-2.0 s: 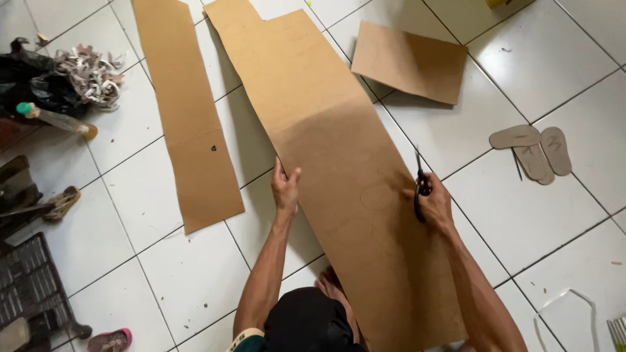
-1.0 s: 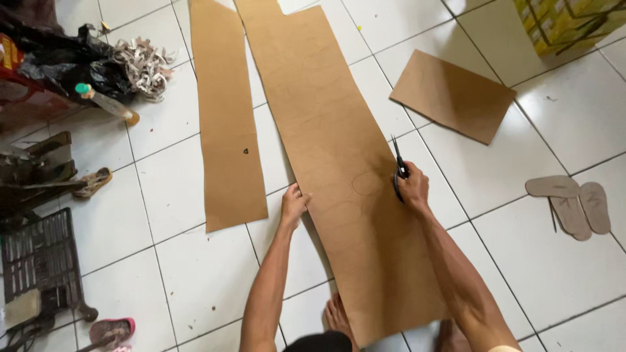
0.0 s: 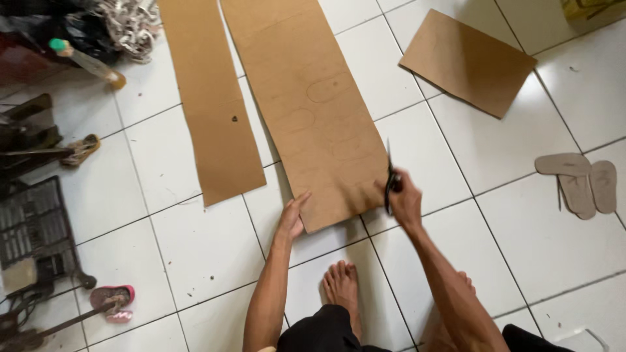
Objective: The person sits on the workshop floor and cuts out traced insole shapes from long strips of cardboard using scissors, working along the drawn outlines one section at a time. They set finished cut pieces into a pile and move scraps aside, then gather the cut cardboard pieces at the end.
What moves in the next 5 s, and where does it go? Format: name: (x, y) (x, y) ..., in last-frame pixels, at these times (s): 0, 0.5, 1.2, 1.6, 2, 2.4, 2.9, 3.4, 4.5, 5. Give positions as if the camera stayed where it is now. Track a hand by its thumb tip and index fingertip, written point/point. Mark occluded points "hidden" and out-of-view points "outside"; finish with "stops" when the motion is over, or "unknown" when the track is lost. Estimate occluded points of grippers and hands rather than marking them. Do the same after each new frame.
black scissors: (391, 179) (375, 255) (369, 235) (365, 231) (365, 247) (358, 228) (359, 230) (361, 229) (367, 228) (368, 224)
large cardboard sheet with traced insole outlines: (305, 103) (321, 117) (324, 125) (322, 131) (316, 138) (320, 137) (320, 143) (322, 142) (327, 146) (327, 151)
left hand: (307, 185)/(314, 182) (340, 211)/(340, 203) (339, 211)/(341, 206) (337, 217)/(340, 213) (328, 227)/(328, 223) (330, 233)/(332, 228) (334, 235)/(335, 231) (299, 217)/(308, 212) (319, 223)/(317, 218) (326, 224)/(329, 219)
right hand: (376, 182)/(391, 172) (367, 255)/(369, 264) (360, 229)/(362, 247) (358, 226)/(360, 245) (360, 231)/(357, 256) (350, 221)/(354, 240) (349, 223)/(354, 239) (352, 223)/(357, 239) (358, 224)/(361, 237) (359, 221)/(363, 235)

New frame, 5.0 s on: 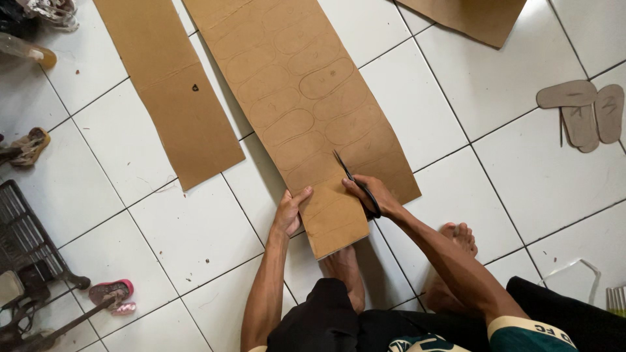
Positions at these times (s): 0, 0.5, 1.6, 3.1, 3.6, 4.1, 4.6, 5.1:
black scissors: (355, 183) (355, 182) (367, 194) (363, 161) (359, 154) (358, 142) (354, 132) (348, 128)
large cardboard sheet with traced insole outlines: (301, 106) (303, 104) (312, 117) (321, 104) (316, 96) stops
left hand: (310, 188)/(313, 181) (310, 190)/(314, 183) (307, 175)/(310, 172) (310, 155)/(312, 146) (299, 129)/(303, 126) (301, 130)/(306, 123) (302, 132)/(306, 124) (277, 103)/(283, 99)
right hand: (345, 180)/(351, 194) (341, 179)/(345, 187) (356, 190)/(353, 187) (354, 163)/(354, 156) (350, 148)/(347, 147) (344, 141)/(344, 138) (344, 130)/(342, 127) (340, 127)/(337, 123)

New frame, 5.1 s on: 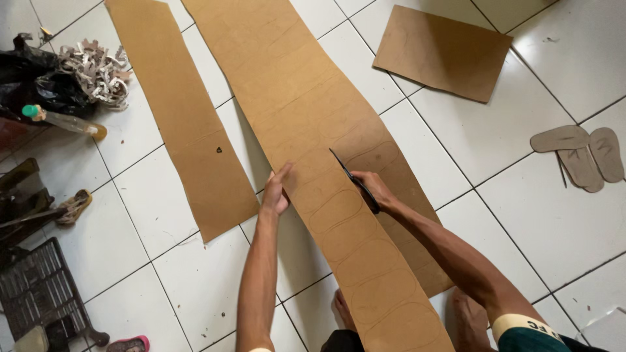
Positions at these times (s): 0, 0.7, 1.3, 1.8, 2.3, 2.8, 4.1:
black scissors: (355, 181) (350, 161) (356, 165) (350, 157) (349, 158) (351, 151) (342, 143)
large cardboard sheet with traced insole outlines: (326, 156) (326, 146) (328, 147) (326, 150) (326, 150) (325, 145) (314, 129)
left hand: (290, 163)/(294, 159) (295, 162)/(298, 153) (292, 151)/(296, 144) (291, 153)/(294, 144) (275, 138)/(281, 132) (283, 138)/(284, 127) (267, 131)/(270, 117)
right hand: (347, 181)/(344, 177) (342, 164)/(339, 159) (348, 169)/(346, 164) (342, 160)/(340, 157) (340, 161)/(336, 160) (342, 152)/(341, 152) (339, 143)/(338, 151)

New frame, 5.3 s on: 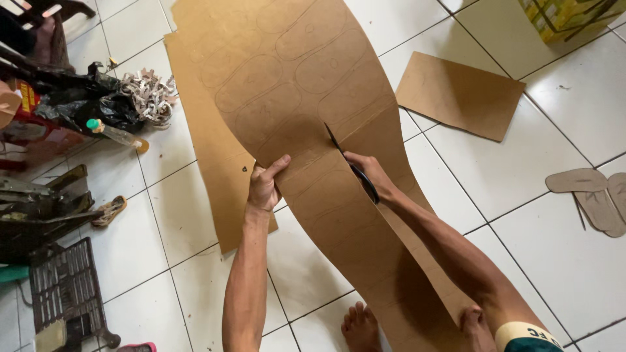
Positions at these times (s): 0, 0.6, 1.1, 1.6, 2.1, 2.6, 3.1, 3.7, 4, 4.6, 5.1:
left hand: (285, 159)/(288, 148) (287, 162)/(287, 148) (268, 144)/(266, 129) (275, 150)/(276, 135) (280, 157)/(279, 139) (279, 148)/(279, 131) (289, 161)/(289, 144) (283, 151)/(282, 132) (285, 152)/(285, 132) (286, 147)/(283, 138) (282, 147)/(280, 130)
right hand: (341, 168)/(334, 160) (339, 164)/(337, 163) (347, 169)/(342, 174) (347, 164)/(341, 171) (348, 161)/(345, 171) (350, 159)/(341, 155) (351, 160)/(345, 162) (345, 167)/(339, 156) (357, 164)/(351, 167) (360, 164)/(353, 169) (355, 161)/(347, 159)

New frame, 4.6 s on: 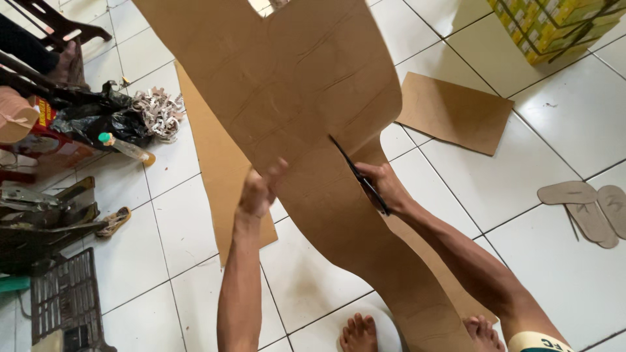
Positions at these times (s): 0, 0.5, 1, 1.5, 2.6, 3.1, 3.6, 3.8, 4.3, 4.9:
black scissors: (360, 176) (360, 172) (360, 171) (358, 155) (360, 145) (362, 144) (363, 149) (364, 150) (360, 159) (349, 139)
left hand: (288, 160)/(285, 152) (284, 159)/(283, 144) (285, 163)/(285, 148) (277, 145)/(281, 133) (272, 134)/(275, 121) (280, 142)/(285, 128) (261, 126)/(263, 115) (268, 131)/(271, 120) (259, 136)/(264, 124) (271, 142)/(276, 133)
right hand: (359, 177)/(352, 182) (354, 174)/(346, 172) (362, 170)/(359, 179) (344, 160)/(337, 146) (351, 150)/(345, 148) (354, 145)/(348, 145) (357, 154)/(347, 145) (358, 153)/(348, 144) (351, 162)/(343, 157) (326, 146)/(319, 129)

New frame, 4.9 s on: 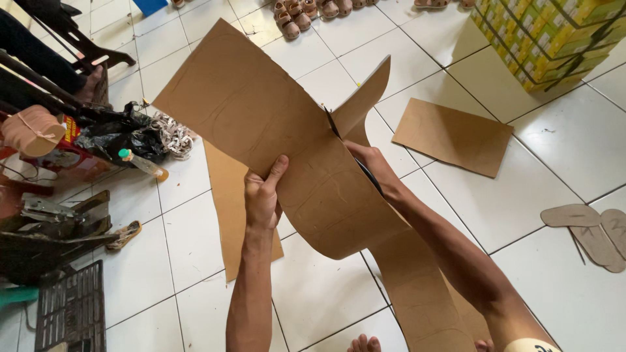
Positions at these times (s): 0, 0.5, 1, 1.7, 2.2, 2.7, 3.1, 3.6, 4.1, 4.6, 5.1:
black scissors: (356, 158) (375, 153) (433, 276) (571, 116) (414, 284) (385, 296) (383, 303) (375, 292) (375, 286) (374, 283) (372, 270)
large cardboard sheet with traced insole outlines: (333, 200) (331, 195) (348, 217) (465, 197) (446, 221) (442, 225) (448, 224) (443, 226) (445, 224) (449, 223) (437, 225)
left hand: (284, 159)/(288, 152) (269, 161)/(269, 151) (244, 176)/(227, 169) (333, 235)/(330, 229) (348, 255)/(350, 251) (347, 259)/(350, 255) (350, 256)/(347, 249) (348, 263)/(347, 258) (347, 261)/(346, 255) (342, 262)/(346, 258) (345, 262)/(349, 260)
right hand: (335, 165)/(328, 149) (362, 154)/(365, 159) (419, 285)/(433, 274) (547, 127)/(572, 109) (401, 280)/(405, 281) (374, 294)/(377, 299) (375, 297)/(372, 306) (366, 288)/(366, 293) (365, 282)/(367, 294) (363, 281)/(368, 292) (362, 266)/(365, 279)

